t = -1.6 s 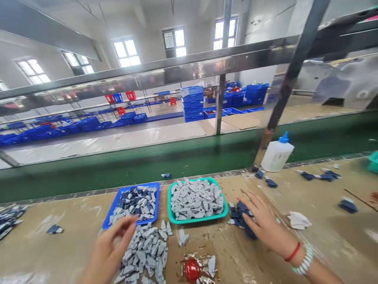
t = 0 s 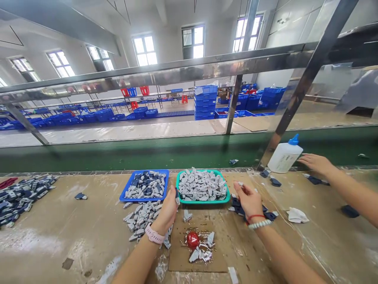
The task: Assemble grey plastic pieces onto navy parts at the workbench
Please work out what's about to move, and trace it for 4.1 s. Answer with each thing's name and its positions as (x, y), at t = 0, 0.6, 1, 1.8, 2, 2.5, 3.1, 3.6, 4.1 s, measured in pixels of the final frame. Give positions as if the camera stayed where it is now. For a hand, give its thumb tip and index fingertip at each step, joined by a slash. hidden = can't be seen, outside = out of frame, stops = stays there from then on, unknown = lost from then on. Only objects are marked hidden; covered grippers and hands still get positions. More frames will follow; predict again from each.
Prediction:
navy plastic part: hidden hidden (172, 262) (193, 251) (193, 241) (182, 234) (184, 277) (213, 253) (211, 250)
grey plastic piece: (240, 185) (234, 198) (232, 241) (237, 235) (242, 240) (226, 249) (223, 249) (237, 239) (227, 248)
small glue-stained cardboard mat: (198, 248) (198, 248) (198, 248) (216, 245) (220, 250) (211, 242) stops
right hand: (234, 181)/(232, 182) (232, 202)/(227, 200) (232, 241)/(231, 243) (240, 238)/(236, 233) (244, 244)/(241, 238) (235, 257)/(229, 255) (229, 256)/(225, 258) (241, 248)/(234, 241) (239, 256)/(230, 250)

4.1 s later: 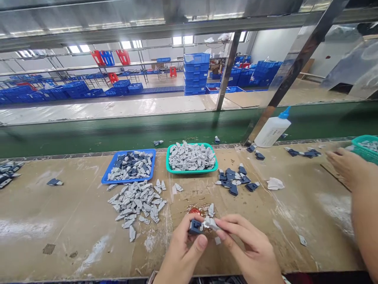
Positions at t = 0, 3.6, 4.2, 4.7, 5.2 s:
white glue bottle with blue nozzle: (272, 131) (272, 131) (272, 131) (267, 126) (305, 172)
left hand: (201, 230)/(202, 222) (127, 127)/(126, 128) (243, 162)/(241, 161) unknown
right hand: (222, 230)/(214, 225) (168, 136)/(170, 130) (264, 150)/(271, 139) (280, 112)/(279, 112) (312, 160)/(297, 145)

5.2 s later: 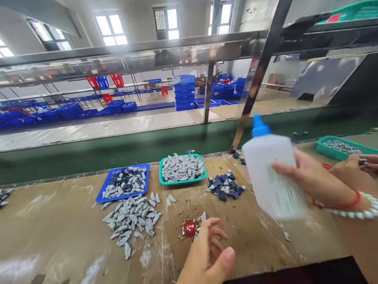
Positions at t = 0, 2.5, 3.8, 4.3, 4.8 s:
white glue bottle with blue nozzle: (273, 174) hidden (225, 151) stops
navy plastic part with grey tip: hidden (152, 157) (138, 283) hidden hidden
grey plastic piece: hidden hidden (176, 192) (215, 234) (204, 230)
left hand: (227, 248)/(220, 225) (153, 158)/(153, 156) outside/(140, 264) unknown

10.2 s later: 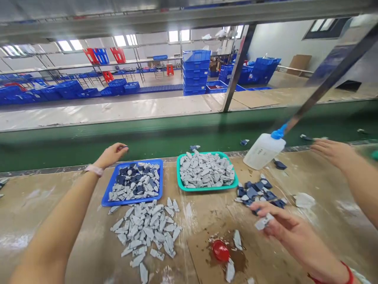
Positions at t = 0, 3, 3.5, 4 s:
grey plastic piece: hidden hidden (251, 248) (253, 264)
right hand: (264, 219)/(254, 218) (171, 208)/(173, 210) (264, 252)/(253, 247) (265, 268)/(257, 264)

